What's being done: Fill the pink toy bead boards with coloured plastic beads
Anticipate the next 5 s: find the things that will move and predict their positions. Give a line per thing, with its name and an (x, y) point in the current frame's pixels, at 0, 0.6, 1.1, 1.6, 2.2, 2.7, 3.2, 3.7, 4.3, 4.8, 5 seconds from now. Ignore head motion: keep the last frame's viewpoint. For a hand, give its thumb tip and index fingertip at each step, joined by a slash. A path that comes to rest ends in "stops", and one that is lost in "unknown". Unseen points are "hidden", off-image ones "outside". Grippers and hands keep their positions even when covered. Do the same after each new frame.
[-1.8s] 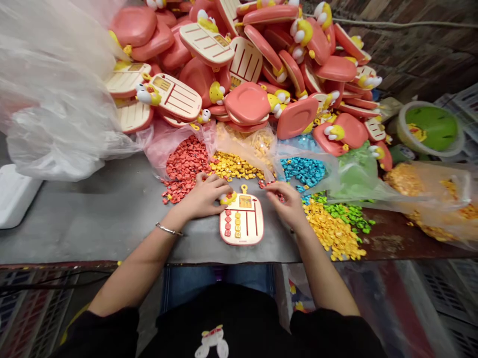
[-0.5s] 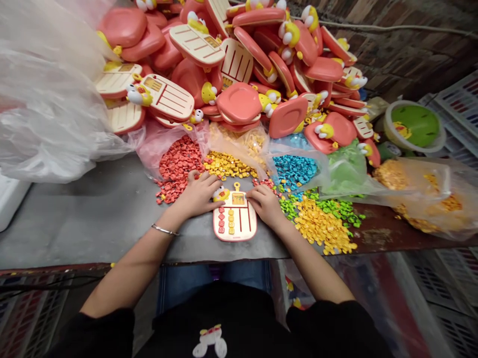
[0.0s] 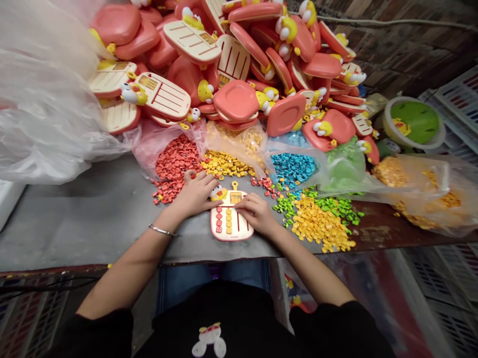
blue plastic bead: (236, 207) (238, 230) stops
blue plastic bead: hidden hidden (274, 181) (242, 194) (238, 224) stops
blue plastic bead: hidden hidden hidden hidden hidden (283, 174) (245, 195) (241, 202) (238, 217) stops
blue plastic bead: hidden hidden hidden hidden hidden hidden hidden hidden hidden (284, 177) (275, 182)
right hand: (237, 208)/(233, 210) (279, 179)/(274, 179) (279, 182)/(274, 181) (247, 198)/(238, 198) (253, 208)/(248, 206) (279, 179)/(274, 177) (243, 195)/(244, 199) (244, 207)/(238, 204) (284, 178)/(279, 176) (287, 178)/(284, 175) (273, 184)/(272, 181)

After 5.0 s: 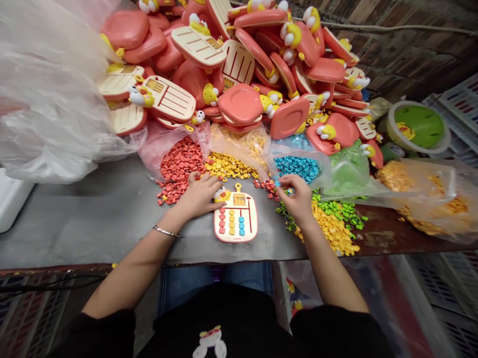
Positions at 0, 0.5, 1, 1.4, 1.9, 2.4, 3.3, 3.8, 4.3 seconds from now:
blue plastic bead: (278, 184) (248, 201) (237, 208) (241, 213) stops
green plastic bead: hidden hidden hidden hidden hidden hidden (281, 200) (248, 196) (252, 216)
right hand: (276, 186)/(275, 184) (250, 206)/(248, 208) (239, 211)/(234, 209) (259, 209)/(252, 196) (285, 191)/(279, 190) (287, 186)/(282, 182) (282, 199)/(281, 200) (248, 198)/(248, 200) (287, 201)/(283, 200)

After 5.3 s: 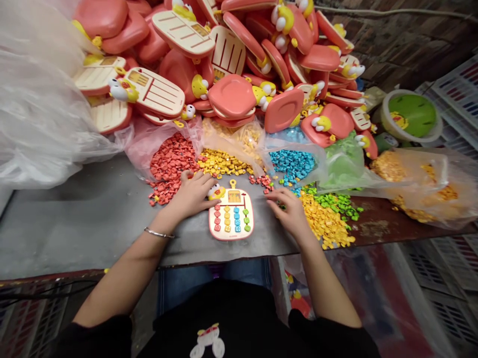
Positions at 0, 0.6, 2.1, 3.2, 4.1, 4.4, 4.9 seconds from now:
pink toy bead board: (231, 215) (231, 215) (231, 214) (231, 215) (231, 214) (238, 220) (305, 274)
blue plastic bead: (238, 223) (238, 223) (238, 223) (238, 223) (238, 223) (239, 232) hidden
blue plastic bead: (237, 217) (237, 217) (237, 217) (237, 217) (237, 217) (241, 227) hidden
blue plastic bead: (237, 211) (237, 211) (237, 211) (237, 211) (237, 211) (244, 223) hidden
green plastic bead: (247, 228) (247, 228) (247, 228) (247, 228) (247, 228) (246, 241) hidden
green plastic bead: (246, 221) (246, 221) (246, 221) (246, 221) (246, 221) (247, 244) hidden
green plastic bead: (246, 212) (246, 212) (246, 212) (246, 212) (246, 212) (251, 232) hidden
green plastic bead: hidden (275, 191) (245, 210) (245, 210) (245, 210) (254, 226) hidden
left hand: (219, 199)/(217, 187) (219, 199)/(217, 186) (220, 199)/(217, 187) (219, 199)/(218, 186) (220, 196)/(219, 184) (224, 200)/(222, 175) (215, 184)/(216, 175)
right hand: (267, 201)/(262, 200) (278, 192)/(271, 193) (276, 220)/(269, 220) (240, 195)/(243, 196) (238, 187)/(247, 194) (249, 201)/(260, 208) unknown

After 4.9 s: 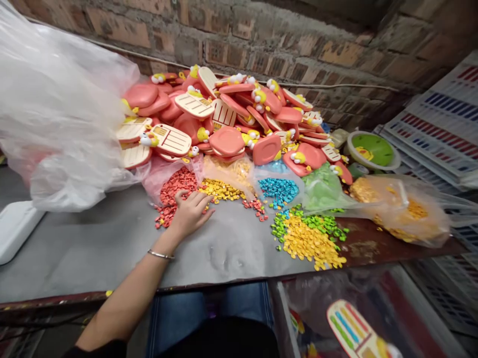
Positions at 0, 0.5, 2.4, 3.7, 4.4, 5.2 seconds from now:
pink toy bead board: (298, 293) (373, 357) hidden hidden hidden hidden
pink toy bead board: (305, 159) (305, 159) (233, 242) (235, 245) (235, 243) (235, 251)
red plastic bead: hidden hidden hidden (227, 219) (219, 244) (219, 244)
red plastic bead: hidden hidden hidden hidden (243, 206) (237, 227)
left hand: (213, 207)/(215, 199) (210, 206)/(212, 203) (219, 231)/(222, 217) (220, 227)/(220, 216) (220, 226)/(220, 213) (219, 227)/(214, 219)

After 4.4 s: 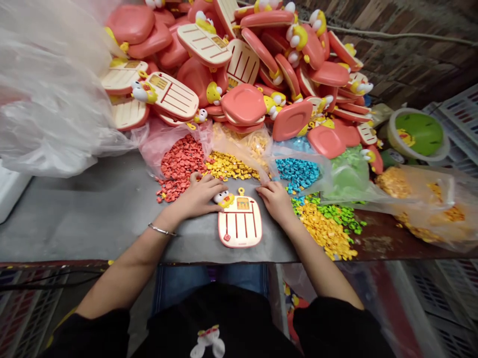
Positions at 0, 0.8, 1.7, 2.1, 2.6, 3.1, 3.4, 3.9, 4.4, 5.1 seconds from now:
pink toy bead board: (240, 221) (238, 228) (242, 227) (241, 226) (241, 225) (241, 224) (242, 219) (242, 219) (239, 216) (232, 215)
red plastic bead: (258, 189) (253, 216) (229, 237) (221, 222) stops
red plastic bead: hidden hidden hidden (274, 195) (255, 205) (253, 213) (245, 207) (243, 208) (239, 202) (224, 203)
left hand: (228, 207)/(228, 193) (226, 208)/(221, 198) (230, 212)/(223, 200) (229, 209)/(234, 194) (227, 209)/(237, 200) (226, 208)/(232, 200) (225, 205)/(233, 196) (225, 205)/(233, 196) (226, 200)/(234, 194) (222, 201)/(229, 190)
right hand: (260, 191)/(255, 192) (255, 220)/(252, 222) (233, 242)/(234, 240) (278, 200)/(269, 196) (259, 206)/(256, 206) (254, 215)/(253, 214) (248, 209)/(244, 204) (245, 220)/(241, 213) (244, 208)/(239, 203) (224, 205)/(225, 195)

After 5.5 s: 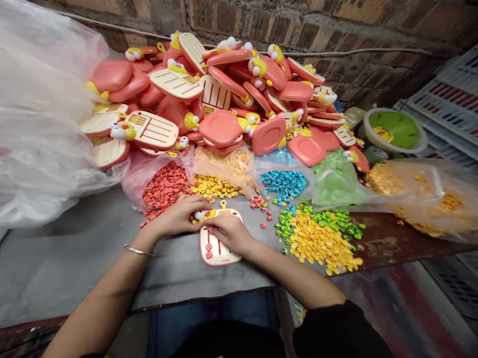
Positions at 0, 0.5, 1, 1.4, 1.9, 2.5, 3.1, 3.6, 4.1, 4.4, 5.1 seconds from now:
red plastic bead: (208, 229) (208, 241) stops
red plastic bead: hidden hidden (257, 224) (246, 218) (240, 210) (229, 224) (204, 231) stops
right hand: (209, 230)/(201, 225) (210, 250)/(199, 238) (259, 221)/(255, 223) (250, 221)/(246, 220) (241, 210)/(240, 212) (229, 227)/(227, 230) (206, 243)/(197, 238) (231, 196)/(224, 195) (236, 209)/(234, 211) (242, 204)/(239, 205) (234, 218)/(234, 223)

